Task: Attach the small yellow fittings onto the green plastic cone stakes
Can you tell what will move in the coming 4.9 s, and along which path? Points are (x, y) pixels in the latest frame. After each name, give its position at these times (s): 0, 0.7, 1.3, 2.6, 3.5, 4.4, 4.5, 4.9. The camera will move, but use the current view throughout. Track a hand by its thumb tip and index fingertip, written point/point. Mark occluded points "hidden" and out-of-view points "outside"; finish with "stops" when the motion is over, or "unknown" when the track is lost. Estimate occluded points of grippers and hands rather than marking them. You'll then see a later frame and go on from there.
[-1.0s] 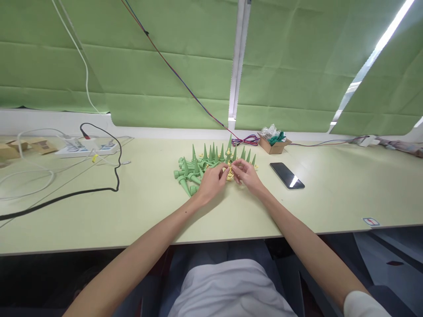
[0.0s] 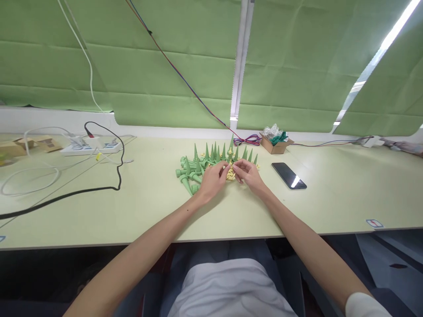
left hand: (230, 167)/(231, 171) (230, 166)/(231, 171) (224, 160)/(221, 160) (225, 172)/(224, 177) (224, 166)/(225, 167) (227, 167)/(227, 170) stops

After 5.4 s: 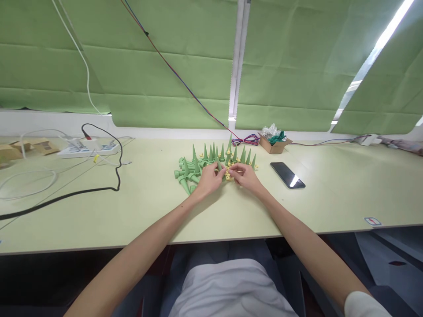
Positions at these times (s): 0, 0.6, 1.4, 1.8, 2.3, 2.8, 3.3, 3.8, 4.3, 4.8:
right hand: (227, 171)/(230, 174) (228, 172)/(230, 174) (228, 172)/(230, 175) (228, 172)/(230, 175) (227, 170)/(232, 177) (229, 166)/(235, 180) (228, 171)/(229, 172) (228, 170)/(234, 180) (228, 169)/(229, 173) (228, 172)/(233, 179)

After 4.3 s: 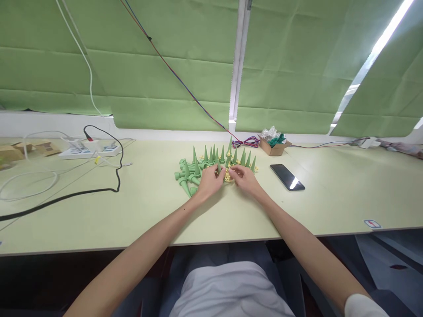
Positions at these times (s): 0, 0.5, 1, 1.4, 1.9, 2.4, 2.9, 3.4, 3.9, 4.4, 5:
green plastic cone: (220, 171) (221, 172) (220, 172) (221, 172) (222, 172) (220, 172) (221, 172) (222, 172) (223, 175) (226, 173) (229, 176)
left hand: (226, 169)/(224, 176) (227, 170)/(226, 176) (227, 170)/(225, 177) (226, 170)/(225, 177) (229, 171)/(225, 178) (225, 169)/(224, 176) (228, 171)/(226, 176) (229, 172)/(227, 176) (231, 171)/(227, 175) (231, 178)/(228, 179) (229, 179)/(230, 182)
right hand: (228, 170)/(229, 174) (228, 173)/(233, 181) (229, 170)/(232, 182) (228, 174)/(230, 178) (229, 171)/(236, 183) (228, 175)/(229, 177) (229, 174)/(234, 180) (229, 171)/(238, 181) (230, 170)/(237, 181) (231, 170)/(240, 180) (230, 171)/(241, 181)

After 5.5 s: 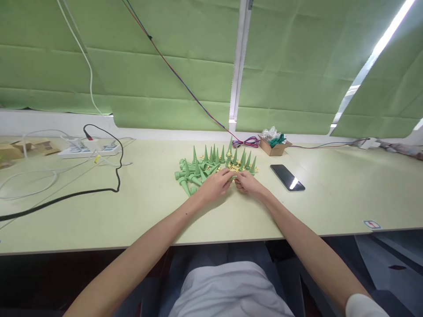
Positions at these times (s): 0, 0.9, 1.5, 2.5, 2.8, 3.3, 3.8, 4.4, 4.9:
green plastic cone: (231, 177) (225, 173) (226, 175) (227, 176) (228, 175) (229, 171) (228, 173) (230, 182) (249, 165)
left hand: (229, 180)/(238, 178) (234, 176)/(233, 175) (230, 175)/(236, 174) (231, 176)/(234, 179) (231, 176)/(234, 179) (226, 178)/(229, 169) (230, 180)/(231, 171) (228, 179)/(229, 178) (229, 178)/(229, 180)
right hand: (229, 172)/(241, 180) (230, 166)/(242, 179) (231, 164)/(243, 178) (231, 165)/(243, 179) (231, 165)/(242, 180) (225, 175)/(228, 174) (232, 170)/(232, 172) (230, 171)/(239, 180) (246, 143)/(252, 151)

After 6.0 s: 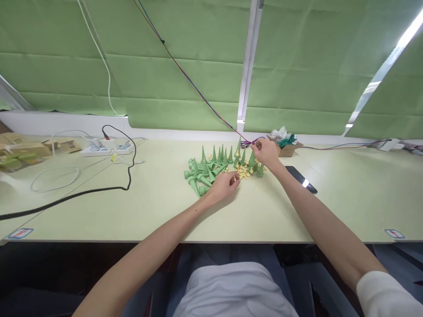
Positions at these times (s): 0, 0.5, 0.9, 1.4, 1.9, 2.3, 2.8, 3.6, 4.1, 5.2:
left hand: (239, 180)/(240, 184) (239, 183)/(240, 187) (240, 185)/(241, 190) (242, 187)/(239, 194) (241, 189)/(238, 195) (241, 190)/(239, 196) (240, 190)/(241, 195) (233, 175)/(235, 179) (227, 174)/(225, 173) (230, 174)/(223, 176)
right hand: (253, 146)/(257, 150) (253, 145)/(257, 150) (256, 145)/(256, 144) (244, 177)/(241, 172) (245, 174)/(243, 172) (248, 172)/(243, 166) (247, 170)/(242, 165) (244, 170)/(242, 169) stops

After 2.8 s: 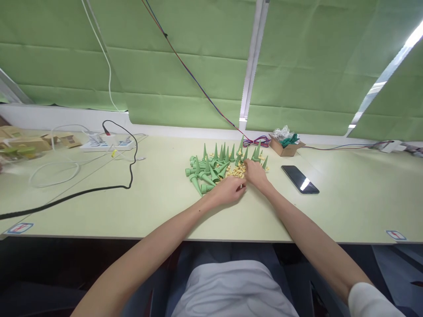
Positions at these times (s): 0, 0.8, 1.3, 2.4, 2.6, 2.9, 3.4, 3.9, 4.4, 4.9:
green plastic cone: hidden hidden hidden hidden hidden hidden hidden (223, 165) (225, 160) (234, 169)
left hand: (242, 188)/(243, 194) (234, 173)/(236, 178) (228, 172)/(226, 171) (231, 172)/(224, 174) (229, 173)/(224, 174) (228, 174)/(223, 172) (228, 173)/(223, 176) (227, 172)/(225, 176) (224, 167)/(229, 167) (239, 174)/(237, 165)
right hand: (249, 169)/(244, 164) (245, 169)/(243, 168) (243, 169)/(244, 166) (244, 170)/(243, 166) (244, 170)/(242, 166) (244, 170)/(241, 165) (244, 170)/(242, 165) (243, 171)/(240, 165) (245, 165)/(239, 163) (238, 162)/(237, 165)

